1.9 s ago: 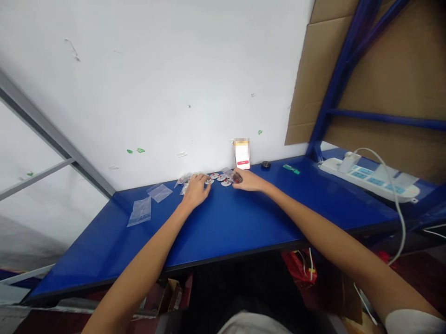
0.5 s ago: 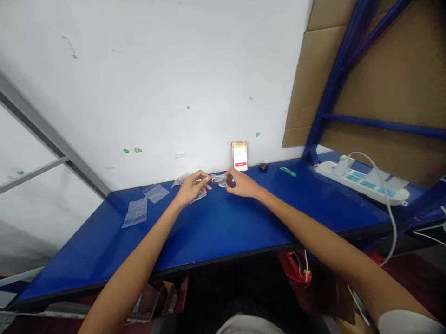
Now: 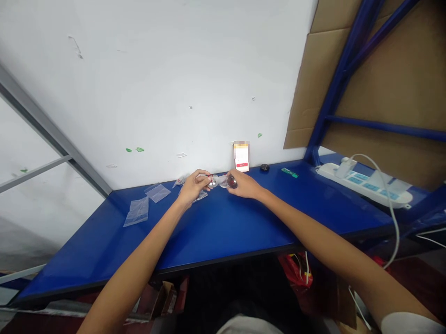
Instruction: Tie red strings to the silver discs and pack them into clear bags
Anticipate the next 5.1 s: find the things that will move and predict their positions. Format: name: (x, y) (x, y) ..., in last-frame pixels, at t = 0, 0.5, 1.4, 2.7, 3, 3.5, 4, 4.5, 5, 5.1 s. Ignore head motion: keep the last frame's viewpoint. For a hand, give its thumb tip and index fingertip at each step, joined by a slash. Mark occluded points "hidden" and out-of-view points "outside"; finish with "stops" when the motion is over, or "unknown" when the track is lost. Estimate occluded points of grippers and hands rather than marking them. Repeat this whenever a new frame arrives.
small clear plastic bag: (231, 182) (229, 183) (226, 187) (225, 186) (226, 186) (223, 183) (219, 189) (220, 191) (223, 189) (222, 188)
round silver disc: (212, 182) (216, 182) (221, 192) (227, 187) (228, 187) (225, 185) (218, 192) (219, 193) hidden hidden
left hand: (214, 178)/(211, 176) (214, 183)/(210, 179) (218, 191)/(216, 189) (214, 176)/(222, 182) (221, 185)/(227, 183) (221, 186)/(218, 183) (217, 186)/(217, 185) (221, 187)/(219, 184) (223, 194)/(223, 188) (223, 194)/(224, 188)
right hand: (229, 189)/(228, 179) (229, 192)/(226, 180) (228, 193)/(224, 182) (225, 194)/(222, 182) (225, 194)/(223, 184) (218, 193)/(218, 182) (220, 185)/(221, 184) (221, 185)/(227, 190) stops

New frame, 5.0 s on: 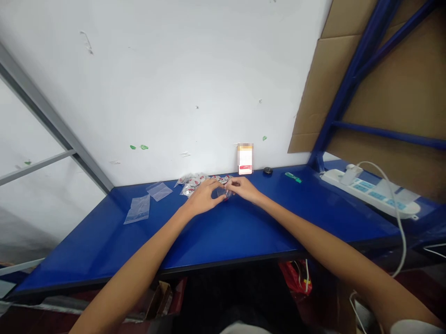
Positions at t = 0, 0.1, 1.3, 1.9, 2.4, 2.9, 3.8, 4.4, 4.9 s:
left hand: (226, 195)/(227, 190) (226, 196)/(227, 190) (217, 188)/(221, 185) (214, 184)/(221, 185) (218, 190)/(224, 183) (217, 186)/(221, 182) (217, 186)/(220, 179) (221, 190)/(223, 184) (221, 187)/(220, 186)
right hand: (225, 186)/(230, 192) (225, 187)/(230, 193) (222, 187)/(223, 191) (224, 184)/(225, 187) (225, 184)/(226, 186) (224, 182)/(226, 184) (227, 180)/(226, 176) (227, 180)/(226, 176) (226, 186)/(225, 180)

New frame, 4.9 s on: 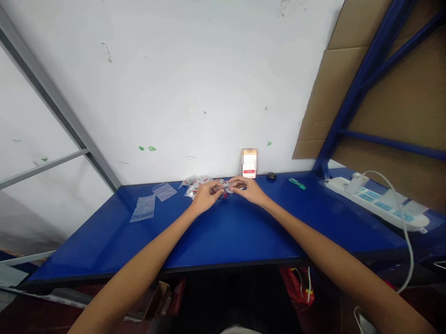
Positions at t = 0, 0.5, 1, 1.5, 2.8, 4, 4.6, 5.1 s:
small clear plastic bag: (226, 190) (229, 195) (228, 194) (229, 191) (228, 196) (196, 184) hidden hidden
small clear plastic bag: (164, 192) (164, 192) (164, 192) (164, 192) (164, 192) (164, 192) (142, 190) (156, 188)
left hand: (225, 191)/(225, 189) (227, 192)/(225, 197) (227, 192)/(229, 193) (227, 192)/(227, 196) (230, 197)/(230, 193) (194, 180)/(197, 182) (167, 183)/(160, 183) unknown
right hand: (231, 189)/(229, 184) (231, 192)/(230, 193) (232, 192)/(228, 191) (231, 190)/(231, 192) (233, 192)/(229, 193) (238, 187)/(232, 183) (238, 188)/(232, 186) (238, 189)/(232, 190)

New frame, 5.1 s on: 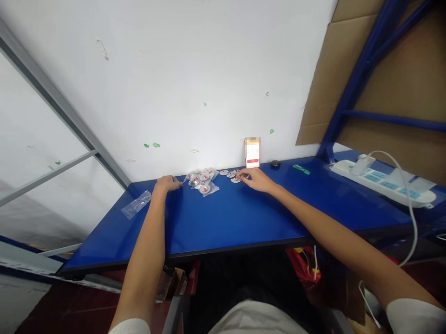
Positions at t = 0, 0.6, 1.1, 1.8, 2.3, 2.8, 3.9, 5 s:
small clear plastic bag: (175, 179) (212, 171) (237, 177) (244, 174) (248, 173) (241, 176) (240, 179) (241, 173)
round silver disc: hidden (224, 171) (224, 171) (224, 171) (224, 173) (226, 178) (235, 180) (242, 178)
right hand: (242, 178)/(236, 179) (229, 184)/(228, 163) (239, 184)/(235, 174) (243, 181)/(244, 173) (245, 178)/(247, 171) (240, 183)/(243, 175) (237, 187)/(236, 177) (239, 175)/(241, 174)

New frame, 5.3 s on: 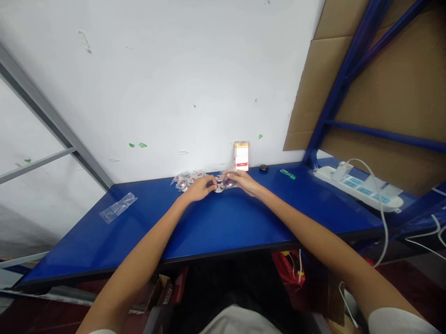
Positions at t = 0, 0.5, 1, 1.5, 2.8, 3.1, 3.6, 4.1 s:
small clear plastic bag: (229, 180) (225, 188) (229, 191) (228, 191) (227, 192) (228, 194) (229, 195) (228, 186)
round silver disc: (230, 183) (229, 192) (231, 195) (230, 197) (232, 197) (233, 202) (233, 201) (231, 192)
round silver disc: (218, 189) (211, 178) (217, 185) (219, 188) (221, 190) (223, 195) (225, 194) (226, 184)
left hand: (217, 187)/(216, 188) (213, 177)/(208, 172) (216, 185)/(218, 180) (218, 182)/(216, 184) (223, 186)/(218, 185) (224, 188)/(219, 188) (222, 187)/(217, 184) (218, 182)/(218, 176)
right hand: (226, 175)/(225, 174) (222, 197)/(217, 180) (222, 182)/(218, 186) (223, 181)/(217, 189) (222, 181)/(223, 192) (223, 179)/(216, 191) (219, 182)/(217, 189) (224, 171)/(218, 172)

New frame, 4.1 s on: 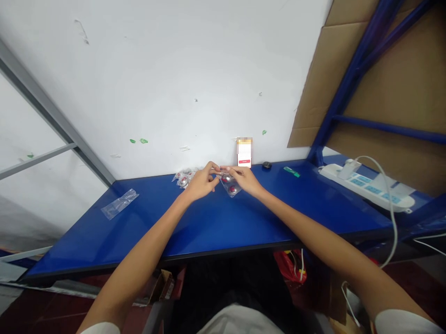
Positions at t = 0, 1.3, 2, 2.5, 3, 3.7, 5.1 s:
small clear plastic bag: (230, 184) (232, 183) (231, 183) (226, 184) (220, 172) (224, 180) (226, 175)
round silver disc: (233, 189) (236, 189) (231, 189) (227, 189) (227, 186) (226, 183) (229, 179)
left hand: (220, 179)/(219, 173) (228, 182)/(227, 173) (225, 180)/(223, 180) (222, 172)/(219, 173) (217, 169)/(213, 168) stops

